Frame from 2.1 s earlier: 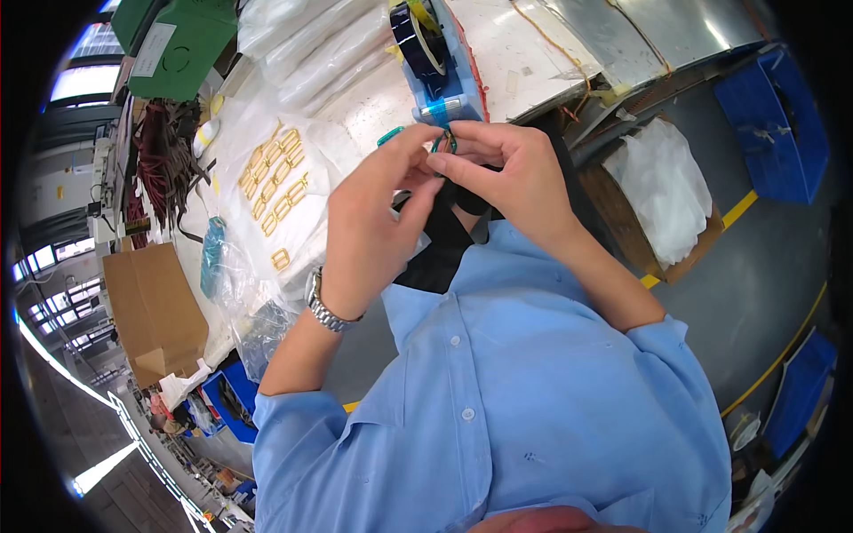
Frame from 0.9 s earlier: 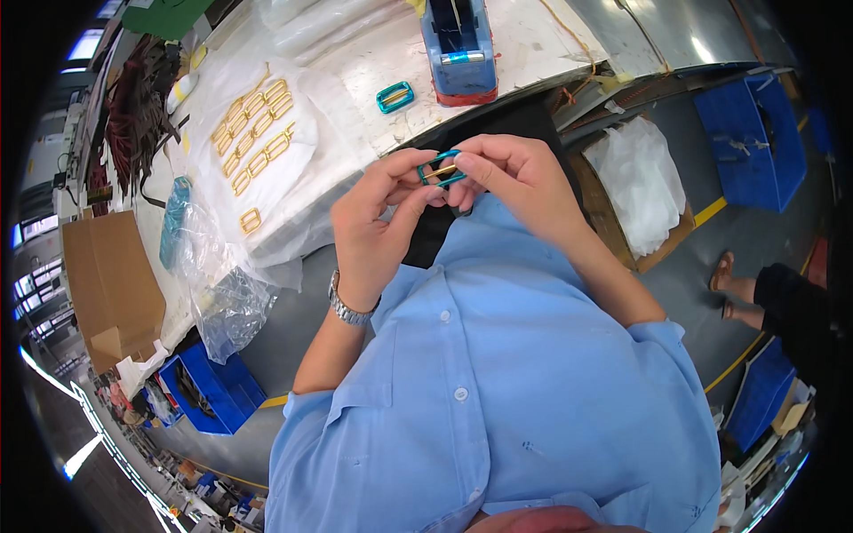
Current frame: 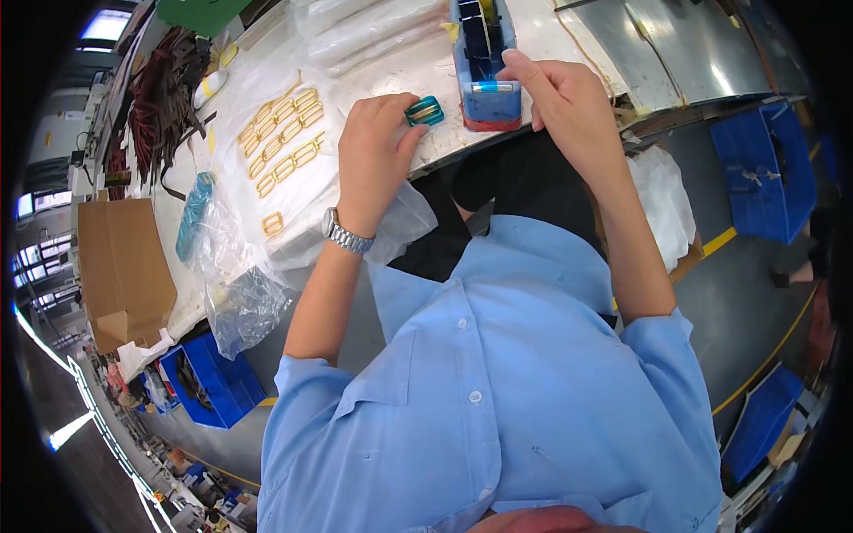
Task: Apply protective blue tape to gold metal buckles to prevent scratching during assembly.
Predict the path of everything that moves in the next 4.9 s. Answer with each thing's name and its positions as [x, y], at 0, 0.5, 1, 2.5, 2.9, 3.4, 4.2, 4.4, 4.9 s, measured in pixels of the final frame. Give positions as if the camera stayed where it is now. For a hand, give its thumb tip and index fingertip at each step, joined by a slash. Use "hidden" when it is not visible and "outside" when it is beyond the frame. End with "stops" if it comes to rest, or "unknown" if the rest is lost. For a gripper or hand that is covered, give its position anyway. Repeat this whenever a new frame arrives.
gold metal buckle: [272, 224] [272, 224] [272, 224] [259, 216] [477, 230] [505, 226] [505, 221] [507, 219] [513, 215]
strip of blue tape: [488, 84] [481, 80] [509, 149] [504, 174] [499, 165] [498, 159] [499, 159] [501, 159] [502, 150]
left hand: [418, 124]/[411, 102] [406, 106]/[410, 84] [464, 48]/[478, 11] [258, 225]/[256, 222] [458, 227]/[466, 226] [491, 230]/[492, 232] [497, 220]/[500, 217] [498, 217]/[502, 215] [485, 197]/[490, 192]
right hand: [516, 60]/[515, 88] [475, 74]/[489, 85] [517, 191]/[515, 202] [514, 226]/[508, 235] [513, 230]/[503, 235] [514, 236]/[499, 233] [515, 239]/[499, 231] [508, 242]/[496, 226] [514, 236]/[504, 222]

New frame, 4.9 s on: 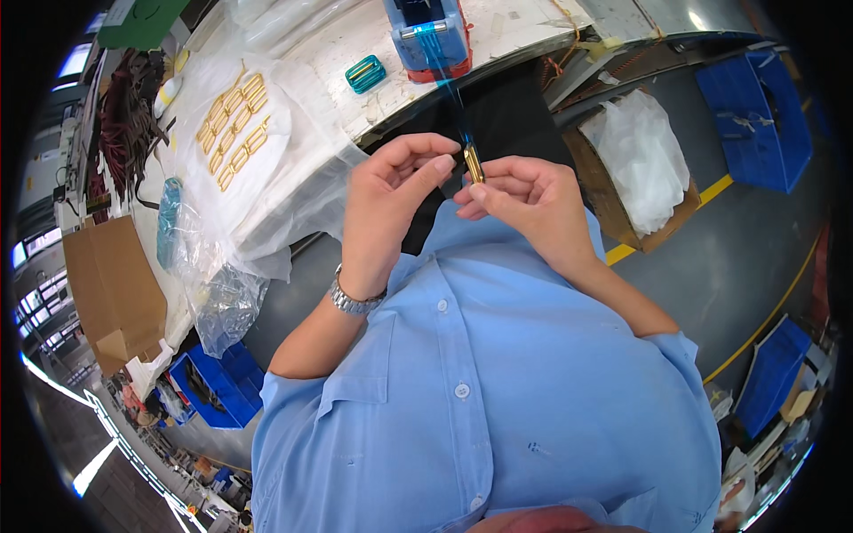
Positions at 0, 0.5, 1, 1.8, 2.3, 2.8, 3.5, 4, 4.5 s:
gold metal buckle: [473, 165] [470, 160] [461, 145] [459, 129] [451, 106] [438, 99] [432, 78] stops
strip of blue tape: [453, 97] [451, 100] [446, 84] [443, 81] [439, 64] [431, 52] [428, 42] stops
left hand: [440, 150]/[447, 144] [464, 151]/[476, 156] [457, 144]/[471, 155] [451, 159]/[453, 139] [450, 128]/[452, 128] [431, 95]/[429, 115] [429, 68]/[410, 99] [422, 74]/[414, 102] [429, 66]/[416, 92]
right hand: [478, 189]/[467, 176] [477, 193]/[466, 181] [466, 165]/[471, 110] [458, 150]/[454, 119] [465, 127]/[452, 115] [449, 145]/[441, 112] [427, 108]/[427, 77] [426, 114]/[437, 69] [430, 105]/[436, 70]

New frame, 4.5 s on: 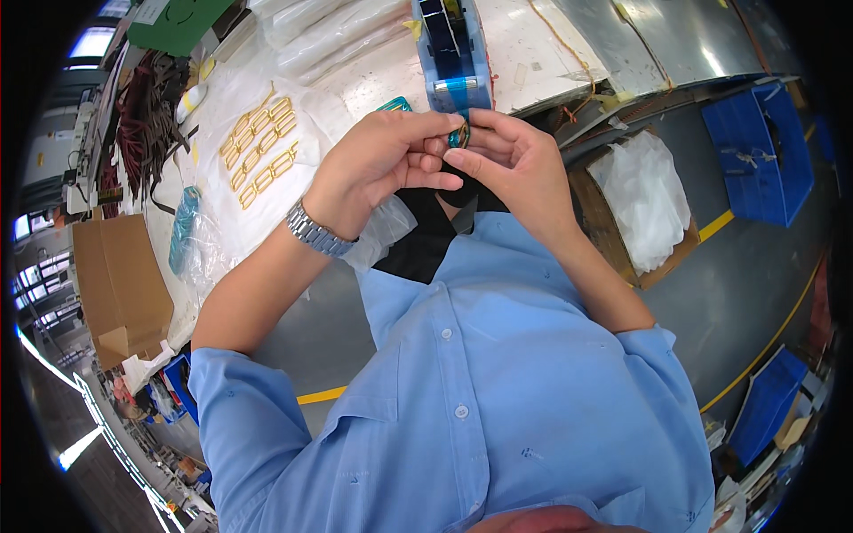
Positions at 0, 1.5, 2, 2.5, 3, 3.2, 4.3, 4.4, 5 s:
gold metal buckle: [458, 136] [463, 113] [471, 147] [467, 186] [450, 204] [431, 184] [394, 115] stops
strip of blue tape: [458, 99] [457, 95] [454, 81] [454, 81] [454, 81] [454, 81] [458, 75] [456, 109] [476, 159]
left hand: [456, 115]/[443, 140] [465, 139]/[461, 131] [475, 171]/[475, 162] [451, 191]/[467, 191] [446, 213]/[448, 176] [428, 200]/[427, 163] [423, 27]/outside [417, 19]/outside [260, 75]/[256, 60]
right hand: [455, 155]/[461, 117] [461, 127]/[463, 107] [478, 160]/[474, 144] [499, 165]/[472, 161] [459, 190]/[453, 186] [444, 169]/[439, 168] [453, 60]/[453, 74] [459, 137]/[462, 152] [482, 232]/[487, 239]

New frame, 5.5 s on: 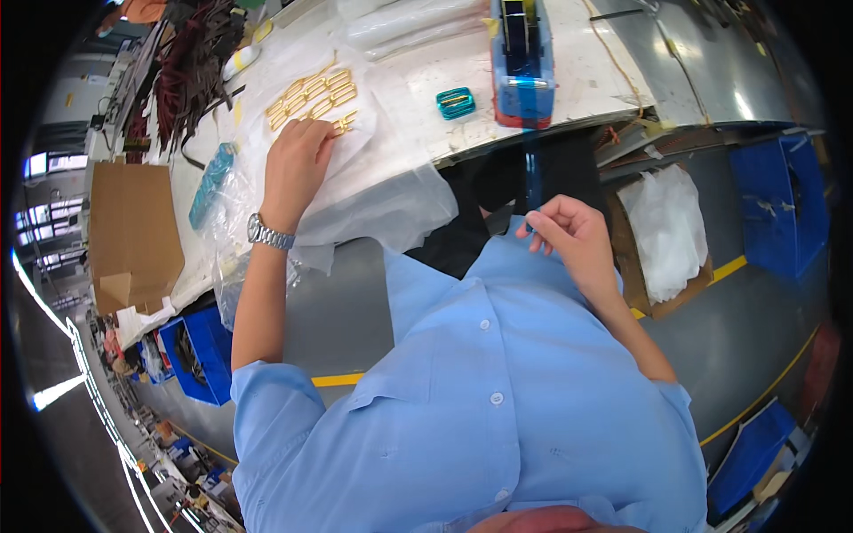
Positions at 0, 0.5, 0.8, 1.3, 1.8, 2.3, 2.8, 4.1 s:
gold metal buckle: [333, 129] [404, 135] [519, 209] [522, 216] [525, 214] [531, 212] [531, 211] [524, 183]
strip of blue tape: [530, 157] [530, 160] [525, 150] [523, 151] [526, 150] [527, 149] [525, 149] [525, 133]
left hand: [328, 140]/[327, 135] [375, 142]/[381, 132] [503, 209]/[511, 205] [511, 219]/[516, 213] [516, 215]/[519, 213] [517, 208]/[521, 208] [527, 202]/[532, 206] [518, 186]/[522, 196]
right hand: [532, 216]/[533, 225] [534, 223]/[529, 231] [532, 226]/[527, 230] [533, 235]/[523, 228] [531, 240]/[520, 224] [527, 235]/[524, 222] [532, 238]/[523, 225] [521, 206]/[522, 165]

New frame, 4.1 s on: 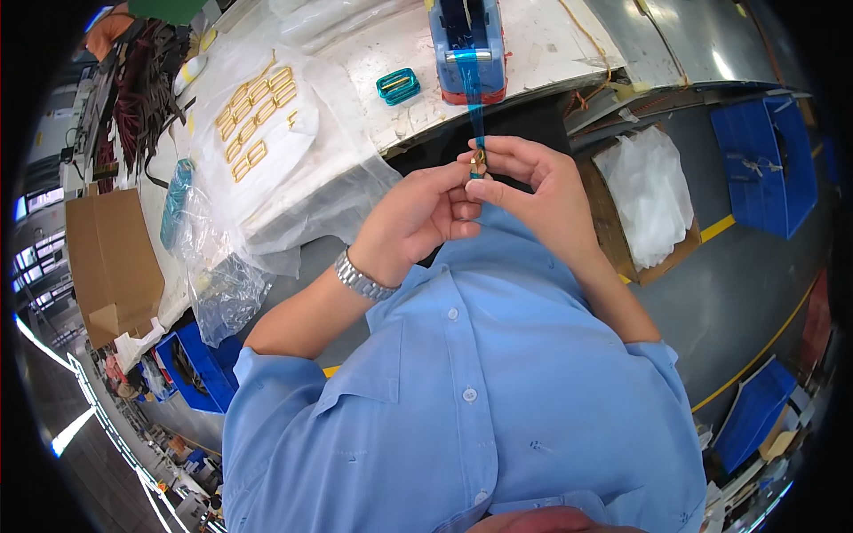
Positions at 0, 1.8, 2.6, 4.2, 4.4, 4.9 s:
gold metal buckle: [477, 164] [465, 134] [465, 108] [465, 154] [456, 151] [459, 183]
strip of blue tape: [475, 109] [466, 83] [464, 73] [468, 54] stops
left hand: [472, 167]/[478, 178] [464, 120]/[460, 144] [446, 133]/[443, 121] [458, 152]/[469, 158] [443, 156]/[458, 160] [451, 193]/[454, 152]
right hand: [476, 190]/[474, 145] [469, 171]/[463, 149] [463, 122]/[465, 101] [472, 169]/[465, 115] [482, 150]/[472, 105] [469, 169]/[468, 164]

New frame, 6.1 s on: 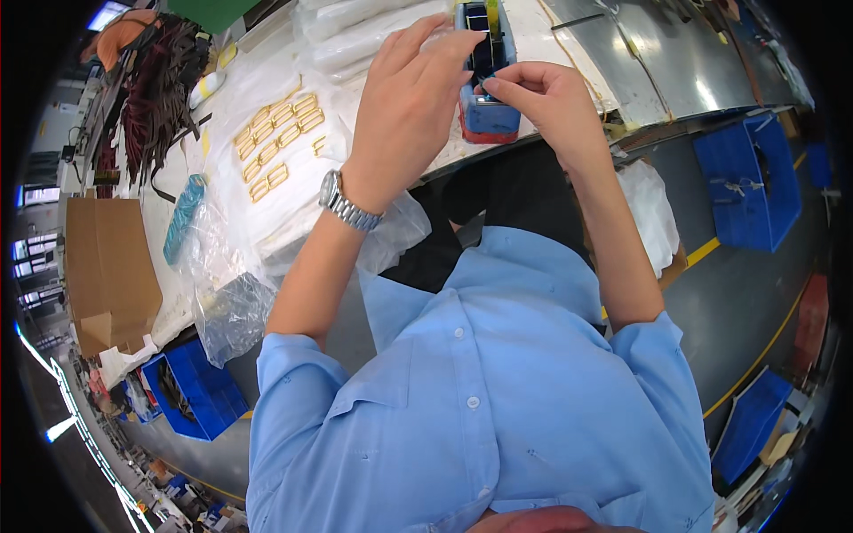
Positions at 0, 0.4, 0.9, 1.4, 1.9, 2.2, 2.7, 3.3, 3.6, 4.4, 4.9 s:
gold metal buckle: [277, 176] [277, 176] [277, 176] [278, 169] [357, 151] [483, 197] [497, 189] [498, 188] [501, 187] [488, 181] [489, 166]
strip of blue tape: [485, 92] [509, 153] [503, 153] [496, 149] [502, 151] [497, 154] [499, 145] [496, 139] [497, 138] [487, 132] [486, 122]
left hand: [454, 66]/[471, 42] [468, 48]/[479, 9] [287, 99]/[287, 94] [275, 182]/[274, 176] [336, 157]/[342, 151] [463, 188]/[467, 184] [484, 180]/[487, 183] [492, 178]/[493, 186] [486, 180]/[489, 187] [478, 175]/[492, 182] [477, 164]/[486, 171]
right hand: [487, 81]/[488, 86] [518, 196]/[514, 202] [510, 198]/[502, 205] [503, 196]/[491, 196] [505, 196]/[490, 195] [503, 205]/[485, 195] [501, 210]/[480, 188] [495, 209]/[480, 194] [497, 204]/[481, 194] [501, 216]/[487, 207] [485, 191]/[486, 136]

